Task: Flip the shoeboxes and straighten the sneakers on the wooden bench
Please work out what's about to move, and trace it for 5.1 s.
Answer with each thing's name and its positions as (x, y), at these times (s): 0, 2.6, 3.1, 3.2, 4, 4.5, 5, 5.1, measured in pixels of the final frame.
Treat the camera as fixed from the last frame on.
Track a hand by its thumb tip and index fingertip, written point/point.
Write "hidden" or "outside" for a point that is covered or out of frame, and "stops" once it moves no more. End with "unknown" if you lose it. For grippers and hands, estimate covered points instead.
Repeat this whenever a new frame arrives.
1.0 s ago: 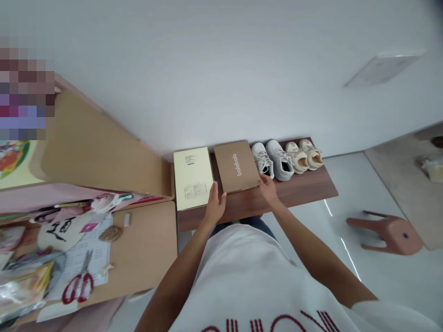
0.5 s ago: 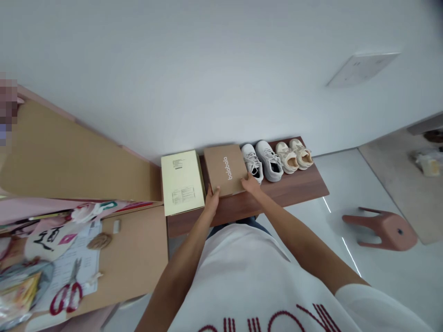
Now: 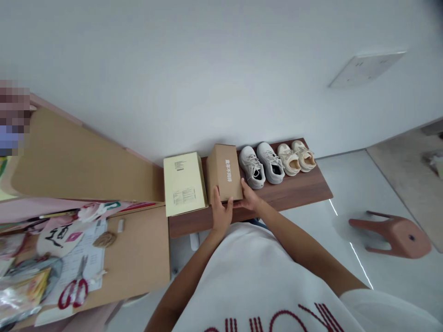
white and gray sneaker: (251, 167) (251, 167) (251, 167) (251, 167) (253, 164) (261, 165) stops
small cream sneaker: (289, 160) (291, 155) (300, 157) (298, 157) (298, 162) stops
small cream sneaker: (304, 156) (307, 152) (321, 152) (316, 155) (314, 159) stops
left hand: (230, 199)/(214, 186) (303, 173)/(294, 166) (299, 166)/(298, 166) (297, 169)/(296, 169) (268, 181)/(252, 172) (271, 185)/(258, 175) (195, 203)/(195, 197) (180, 210)/(181, 203)

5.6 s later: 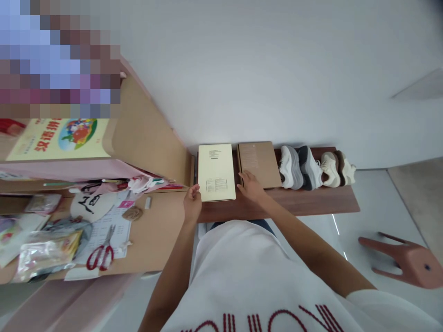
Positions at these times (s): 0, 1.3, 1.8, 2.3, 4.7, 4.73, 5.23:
left hand: (198, 192)/(198, 186) (205, 178)/(203, 175) unknown
right hand: (238, 188)/(237, 175) (227, 179)/(234, 173) (229, 178)/(227, 180) (231, 181)/(234, 177) (226, 187)/(228, 182) stops

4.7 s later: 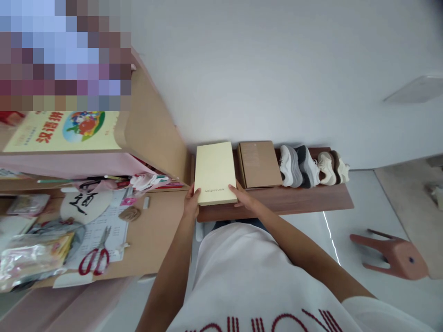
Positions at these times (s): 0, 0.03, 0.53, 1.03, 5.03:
left hand: (201, 188)/(197, 182) (201, 188)/(197, 182) (201, 188)/(197, 182) (200, 185)/(193, 180) (241, 180)/(234, 178)
right hand: (229, 185)/(230, 180) (229, 186)/(230, 182) (228, 186)/(228, 183) (230, 185)/(233, 179) (269, 179)/(266, 175)

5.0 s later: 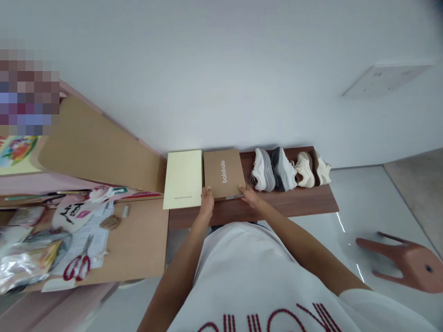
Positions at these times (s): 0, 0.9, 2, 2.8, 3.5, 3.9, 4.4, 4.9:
white and gray sneaker: (262, 170) (262, 170) (261, 169) (252, 166) stops
white and gray sneaker: (284, 169) (284, 169) (281, 168) (275, 166) (269, 166) stops
left hand: (208, 188)/(205, 185) (230, 185)/(222, 175) (261, 189)/(260, 185) (263, 187)/(264, 184) (259, 188)/(259, 186) (276, 178)/(276, 176) (297, 184)/(298, 181) (303, 185)/(300, 183)
right hand: (239, 186)/(239, 181) (256, 188)/(257, 183) (288, 187)/(288, 182) (278, 185)/(277, 183) (272, 185)/(272, 183) (291, 176)/(287, 174) (327, 181)/(327, 175) (321, 184)/(322, 179)

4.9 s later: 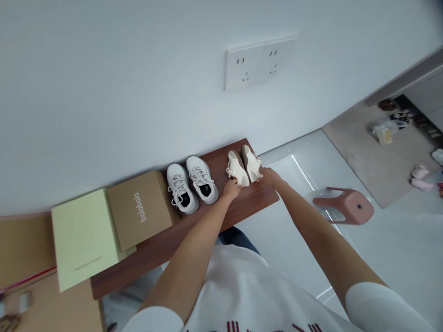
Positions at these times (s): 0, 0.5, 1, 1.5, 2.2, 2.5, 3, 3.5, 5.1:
small cream sneaker: (237, 169) (229, 164) (230, 163) (229, 166) (229, 166) (229, 163) (234, 166) stops
small cream sneaker: (252, 163) (247, 156) (245, 159) (246, 159) (246, 159) (245, 157) (250, 159) stops
left hand: (241, 189)/(240, 186) (239, 180)/(237, 173) (239, 180)/(238, 175) (238, 202)/(241, 202) (238, 194)/(230, 182) (241, 177)/(236, 176) (239, 178)/(238, 177) (208, 207)/(202, 198) (163, 232)/(155, 223)
right hand: (259, 180)/(260, 174) (253, 172)/(251, 168) (252, 174)/(249, 171) (249, 186)/(245, 185) (252, 183)/(254, 176) (246, 172)/(250, 168) (259, 164)/(255, 166) (255, 180)/(259, 178) unknown

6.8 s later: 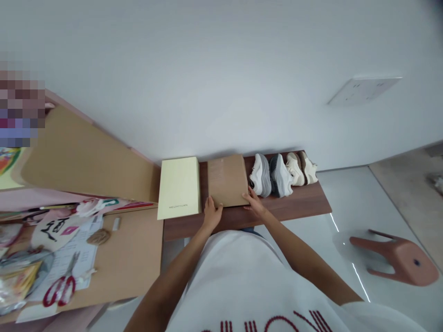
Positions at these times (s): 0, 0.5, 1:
left hand: (220, 202)/(211, 194) (197, 205)/(194, 195) (160, 204)/(171, 203)
right hand: (244, 194)/(247, 186) (248, 200)/(251, 192) (189, 204)/(193, 199)

